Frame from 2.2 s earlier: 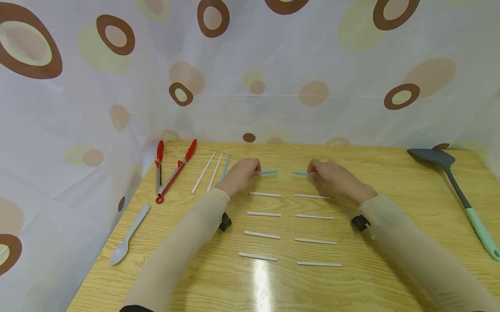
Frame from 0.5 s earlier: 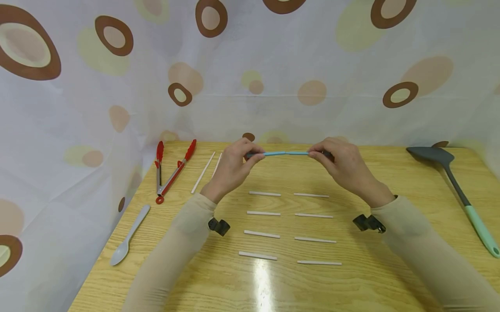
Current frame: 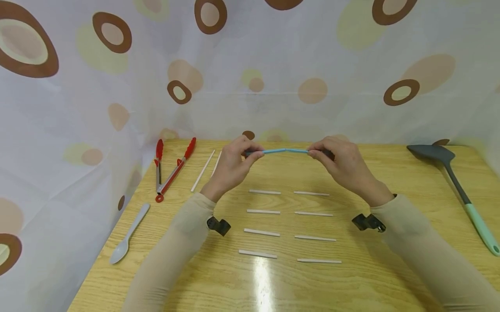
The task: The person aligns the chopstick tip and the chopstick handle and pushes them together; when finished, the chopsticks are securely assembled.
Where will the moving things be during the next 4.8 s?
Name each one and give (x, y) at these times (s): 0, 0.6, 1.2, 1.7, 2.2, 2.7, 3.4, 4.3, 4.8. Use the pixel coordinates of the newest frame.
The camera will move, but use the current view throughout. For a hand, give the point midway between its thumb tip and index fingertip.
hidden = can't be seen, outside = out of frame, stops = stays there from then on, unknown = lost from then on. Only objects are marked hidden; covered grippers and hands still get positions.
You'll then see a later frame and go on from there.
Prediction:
blue chopstick handle: (269, 152) (268, 154) (269, 158) (269, 159) (267, 159) (267, 158) (258, 159) (240, 175) (236, 178)
blue chopstick tip: (301, 151) (299, 154) (299, 158) (298, 159) (296, 159) (295, 158) (282, 141) (249, 157) (242, 161)
left hand: (269, 154) (269, 156) (269, 160) (269, 161) (268, 161) (268, 160) (257, 167) (246, 179) (240, 187)
right hand: (312, 154) (311, 157) (310, 160) (309, 162) (306, 162) (305, 160) (307, 148) (310, 184) (313, 190)

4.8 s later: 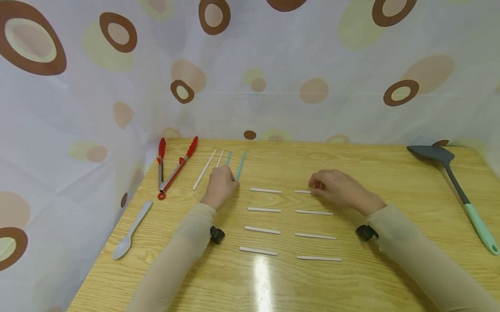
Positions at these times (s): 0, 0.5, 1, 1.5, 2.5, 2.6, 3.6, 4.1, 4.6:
white chopstick handle: (266, 191) (266, 191) (266, 191) (266, 191) (265, 190) (265, 191) (266, 174) (270, 165) (273, 159)
white chopstick tip: (310, 192) (310, 192) (310, 192) (310, 192) (310, 192) (310, 192) (314, 172) (315, 163) (311, 159)
left hand: (241, 185) (240, 185) (242, 183) (267, 186) (267, 191) (267, 191) (268, 175) (271, 166) (273, 161)
right hand: (313, 189) (315, 191) (316, 191) (316, 191) (316, 191) (316, 191) (320, 172) (322, 164) (320, 163)

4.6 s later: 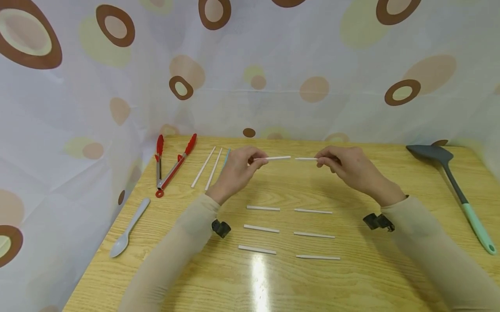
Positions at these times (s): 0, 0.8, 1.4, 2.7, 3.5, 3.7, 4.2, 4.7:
white chopstick handle: (273, 158) (277, 160) (277, 161) (277, 162) (278, 163) (278, 163) (278, 164) (277, 175)
white chopstick tip: (312, 159) (310, 160) (309, 161) (308, 161) (308, 162) (308, 163) (307, 164) (304, 170)
left hand: (273, 160) (275, 162) (276, 164) (276, 163) (278, 165) (278, 166) (277, 165) (277, 177)
right hand: (321, 162) (320, 163) (320, 164) (320, 164) (320, 165) (320, 165) (317, 166) (314, 171)

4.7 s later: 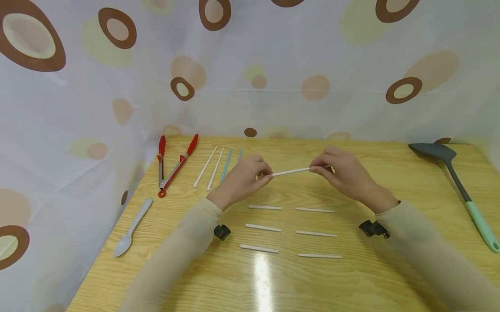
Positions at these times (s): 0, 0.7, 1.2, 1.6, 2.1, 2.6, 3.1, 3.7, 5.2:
white chopstick handle: (277, 174) (255, 173) (248, 176) (248, 177) (248, 178) (248, 175) (248, 175) (248, 175) hidden
white chopstick tip: (305, 169) (268, 155) (255, 158) stops
white chopstick handle: (266, 207) (266, 207) (266, 207) (266, 207) (266, 207) (266, 207) (265, 207) (266, 208) (278, 156)
white chopstick tip: (315, 210) (315, 210) (315, 210) (315, 210) (315, 210) (312, 208) (312, 207) (312, 206) (320, 153)
left hand: (278, 177) (255, 181) (250, 178) (252, 180) (253, 182) (270, 199) (268, 207) (267, 206) (277, 159)
right hand: (315, 170) (316, 181) (313, 191) (313, 205) (315, 208) (316, 206) (317, 205) (317, 204) (326, 157)

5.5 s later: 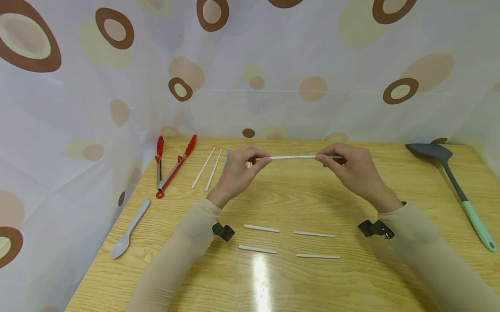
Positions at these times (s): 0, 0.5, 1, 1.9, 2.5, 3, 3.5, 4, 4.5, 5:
white chopstick handle: (277, 157) (278, 158) (278, 161) (279, 160) (282, 165) (280, 165) (263, 173) (258, 182) stops
white chopstick tip: (314, 157) (311, 158) (310, 160) (310, 159) (308, 160) (304, 144) (269, 150) (262, 159) stops
left hand: (276, 160) (276, 161) (278, 164) (280, 163) (283, 167) (281, 173) (268, 178) (264, 182) (265, 181) (270, 191)
right hand: (322, 159) (320, 160) (319, 162) (322, 162) (318, 162) (317, 155) (312, 168) (309, 178) (308, 193) (315, 224)

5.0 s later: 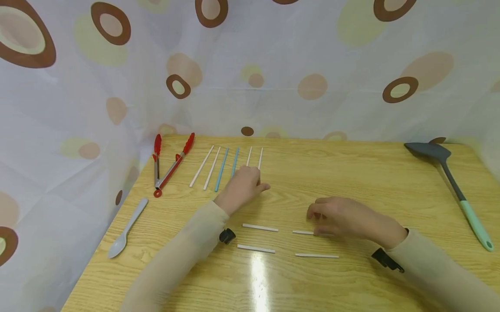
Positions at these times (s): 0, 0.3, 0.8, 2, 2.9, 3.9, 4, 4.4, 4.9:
white chopstick handle: (260, 227) (260, 227) (260, 227) (263, 226) (269, 178) (274, 170) stops
white chopstick tip: (311, 232) (311, 232) (314, 235) (314, 228) (320, 181) (308, 170) stops
left hand: (269, 190) (269, 191) (271, 203) (263, 222) (272, 180) (276, 171) stops
right hand: (314, 223) (321, 232) (321, 233) (322, 225) (327, 183) (317, 173) stops

